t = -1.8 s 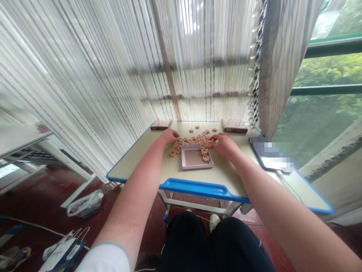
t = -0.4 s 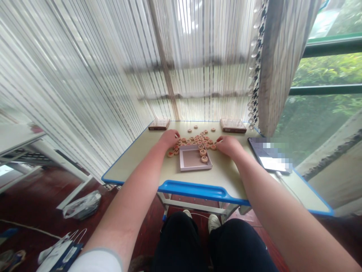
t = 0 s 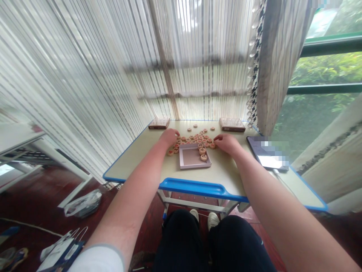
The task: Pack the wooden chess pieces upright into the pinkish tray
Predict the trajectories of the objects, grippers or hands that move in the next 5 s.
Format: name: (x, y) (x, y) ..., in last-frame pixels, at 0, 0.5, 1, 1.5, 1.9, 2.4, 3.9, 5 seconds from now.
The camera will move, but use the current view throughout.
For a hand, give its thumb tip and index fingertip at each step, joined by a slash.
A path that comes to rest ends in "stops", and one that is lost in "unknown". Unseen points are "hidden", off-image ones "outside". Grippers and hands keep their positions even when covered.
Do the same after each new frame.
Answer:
round wooden chess piece: hidden hidden hidden hidden hidden hidden (209, 139) (201, 153)
left hand: (176, 136)/(179, 135) (174, 138)/(178, 137) (178, 136)/(183, 135) (178, 138)/(178, 137) (178, 140)/(178, 137) (180, 138)/(179, 136) (190, 143)/(192, 142) (189, 143)/(191, 142)
right hand: (216, 141)/(215, 140) (215, 142)/(212, 140) (212, 138)/(209, 137) (206, 137)/(203, 133) (209, 136)/(208, 130) (208, 135)/(208, 131) (205, 142)/(203, 137) (203, 156)/(199, 153)

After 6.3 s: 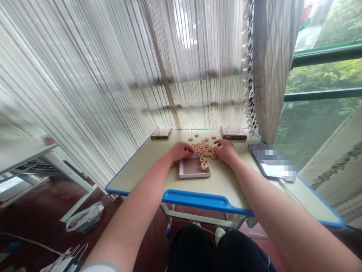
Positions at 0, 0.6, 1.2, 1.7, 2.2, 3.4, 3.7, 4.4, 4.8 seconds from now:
left hand: (192, 154)/(194, 153) (185, 145)/(188, 143) (181, 142)/(183, 142) (180, 147)/(180, 149) (180, 148)/(185, 143) (174, 163)/(186, 147) unknown
right hand: (216, 147)/(215, 143) (221, 146)/(217, 143) (218, 148)/(216, 145) (217, 149)/(215, 146) (216, 149)/(215, 147) (213, 156)/(211, 151) (210, 153)/(209, 149) (206, 149)/(201, 150) (205, 152)/(200, 153)

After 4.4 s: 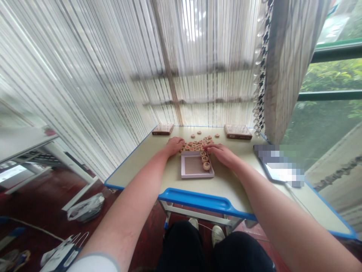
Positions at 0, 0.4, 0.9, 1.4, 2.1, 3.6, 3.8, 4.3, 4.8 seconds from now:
left hand: (184, 141)/(184, 142) (182, 140)/(184, 141) (176, 143)/(181, 139) (179, 142)/(183, 138) (190, 135)/(194, 133) (189, 141)/(193, 140) (184, 139)/(189, 138) stops
right hand: (209, 148)/(203, 148) (207, 151)/(202, 151) (223, 148)/(219, 143) (224, 149)/(218, 142) (226, 145)/(224, 140) (224, 145)/(221, 142) (223, 145)/(221, 142) (219, 146)/(217, 145) (219, 146)/(217, 145)

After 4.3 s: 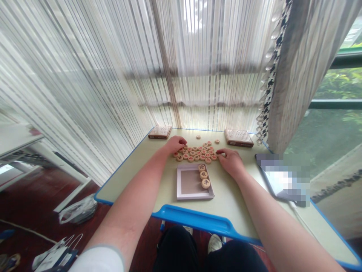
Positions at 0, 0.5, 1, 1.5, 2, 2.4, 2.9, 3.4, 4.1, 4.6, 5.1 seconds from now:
left hand: (183, 146)/(186, 144) (184, 147)/(186, 145) (199, 145)/(206, 143) (195, 145)/(202, 143) (198, 147)/(199, 146) (200, 147)/(199, 146) (189, 142)/(193, 142) (181, 145)/(183, 144) (186, 143)/(186, 145) (187, 142)/(187, 143) (184, 141)/(184, 143)
right hand: (220, 155)/(217, 153) (219, 154)/(217, 153) (219, 153)/(217, 151) (218, 151)/(217, 151) (218, 151)/(217, 152) (222, 152)/(219, 150) (221, 153)/(219, 150) (223, 154)/(219, 149) (224, 153)/(221, 149) (228, 155)/(222, 149) (228, 151)/(227, 144)

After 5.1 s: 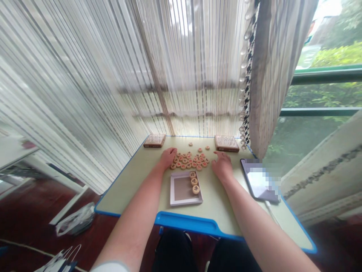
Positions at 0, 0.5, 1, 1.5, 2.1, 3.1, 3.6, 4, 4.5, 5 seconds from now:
brown printed chess box: (227, 143) (226, 141) (228, 149) (228, 150) stops
round wooden chess piece: (191, 144) (191, 144) (191, 144) (191, 144) (191, 142) (195, 193) (189, 201) (191, 202) (193, 202) (194, 203)
left hand: (177, 149)/(178, 150) (174, 146)/(175, 151) (176, 150)/(177, 152) (177, 151)/(178, 152) (177, 150)/(177, 151) (175, 169)/(175, 167) (175, 171)/(174, 169) stops
right hand: (216, 157)/(216, 150) (217, 149)/(218, 143) (218, 156)/(220, 153) (218, 155)/(220, 151) (192, 142)/(191, 141) (197, 198)/(193, 193) (188, 204)/(186, 202) (189, 207)/(185, 205) (192, 212)/(187, 207) (196, 209)/(192, 206)

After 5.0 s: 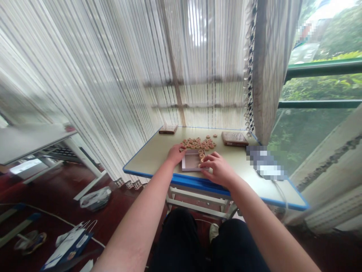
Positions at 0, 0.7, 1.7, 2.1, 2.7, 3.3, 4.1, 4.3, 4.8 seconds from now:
left hand: (186, 150)/(185, 148) (185, 149)/(185, 149) (185, 149)/(185, 149) (185, 149)/(185, 150) (184, 150)/(186, 149) (185, 148)/(185, 148) (186, 135)/(187, 131) (190, 137)/(191, 134) (189, 139)/(190, 137)
right hand: (203, 170)/(200, 168) (204, 170)/(204, 170) (205, 163)/(203, 163) (205, 162)/(203, 161) (208, 160)/(206, 157) (211, 150)/(208, 147) (215, 145)/(212, 142) (217, 145)/(214, 140) (214, 144)/(213, 143)

